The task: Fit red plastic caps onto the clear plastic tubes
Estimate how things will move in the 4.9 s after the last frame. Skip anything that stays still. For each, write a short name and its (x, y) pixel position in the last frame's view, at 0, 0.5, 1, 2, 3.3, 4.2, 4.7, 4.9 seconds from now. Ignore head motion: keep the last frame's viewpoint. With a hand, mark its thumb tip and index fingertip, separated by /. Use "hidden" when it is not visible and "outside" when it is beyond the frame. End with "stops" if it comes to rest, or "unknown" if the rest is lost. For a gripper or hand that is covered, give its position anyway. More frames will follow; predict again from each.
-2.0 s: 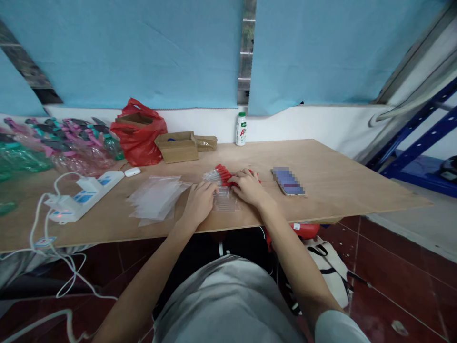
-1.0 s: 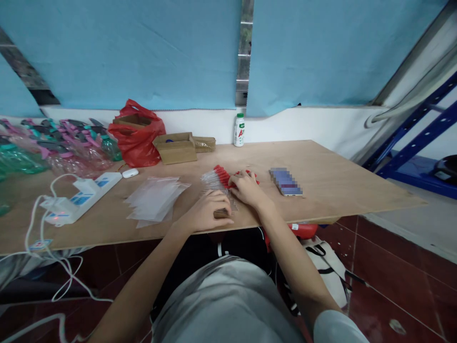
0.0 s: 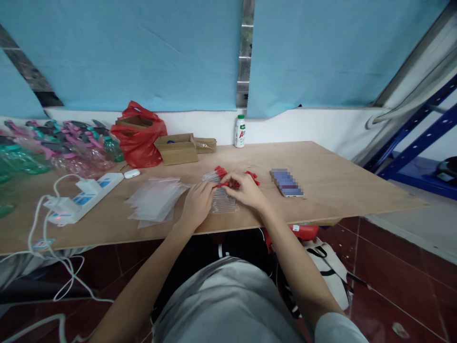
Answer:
right hand: (223, 187)/(222, 186) (222, 184)/(222, 186) (225, 181)/(225, 185) (225, 191)/(222, 190) (223, 191)/(222, 191) (226, 193)/(225, 195) (224, 190)/(221, 188) (224, 192)/(222, 191)

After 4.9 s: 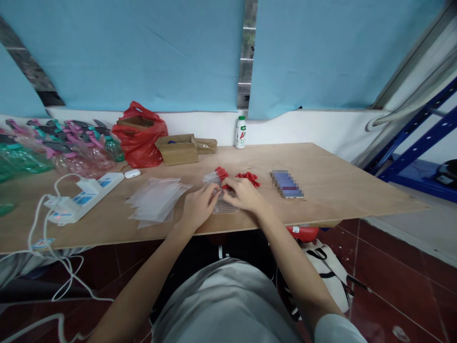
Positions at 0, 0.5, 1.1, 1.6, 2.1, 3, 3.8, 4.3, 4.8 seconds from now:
right hand: (224, 192)/(222, 192) (227, 193)/(227, 197) (230, 190)/(222, 190) (224, 192)/(223, 193) (226, 195)/(226, 197) (229, 188)/(221, 186) (223, 187)/(223, 194) (224, 186)/(222, 190) (247, 171)/(245, 167)

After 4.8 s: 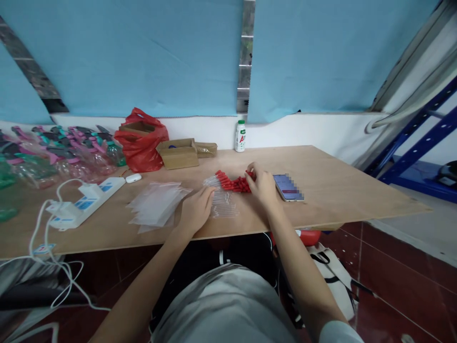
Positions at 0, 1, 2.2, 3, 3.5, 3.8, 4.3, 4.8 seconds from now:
red plastic cap: hidden hidden (236, 187) (221, 188) stops
left hand: (211, 193)/(216, 190) (211, 197)/(217, 199) (217, 200)/(221, 197) (214, 192)/(216, 189) (217, 198)/(218, 201) stops
right hand: (246, 174)/(245, 170) (238, 184)/(235, 183) (237, 191)/(237, 189) (227, 190)/(223, 188) (223, 194)/(219, 193) (224, 193)/(221, 194) (226, 187)/(225, 191) (227, 185)/(226, 189)

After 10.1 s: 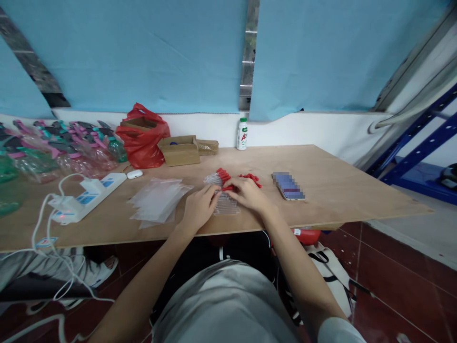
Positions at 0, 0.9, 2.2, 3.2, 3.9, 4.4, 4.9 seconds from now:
left hand: (219, 194)/(220, 192) (219, 193)/(220, 197) (217, 197)/(223, 195) (222, 191)/(225, 187) (224, 164)/(227, 165) (222, 165)/(223, 171) (222, 166)/(223, 173)
right hand: (226, 192)/(223, 190) (225, 189)/(225, 192) (243, 183)/(238, 179) (227, 174)/(223, 166) (227, 159)/(225, 159) (225, 166)/(224, 164) (224, 169)/(224, 167)

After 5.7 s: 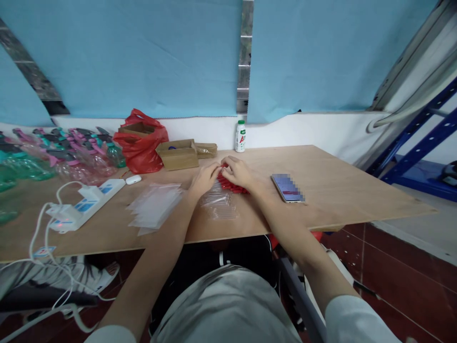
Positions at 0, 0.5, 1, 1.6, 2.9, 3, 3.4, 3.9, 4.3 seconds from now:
red plastic cap: (225, 166) (225, 166) (224, 166) (226, 164) (254, 154) (247, 158) hidden hidden hidden
left hand: (221, 168)/(223, 173) (221, 170)/(223, 172) (221, 169)/(225, 171) (221, 169)/(222, 171) (217, 168)/(219, 170) (224, 172)/(224, 173) (225, 186)/(224, 185) (224, 193)/(222, 191) (224, 183)/(222, 180)
right hand: (223, 170)/(221, 166) (223, 170)/(223, 168) (224, 169)/(222, 168) (221, 166)/(223, 168) (251, 154)/(249, 155) (243, 160)/(242, 159) (236, 173)/(239, 177) (226, 182)/(226, 182) (227, 179)/(226, 180)

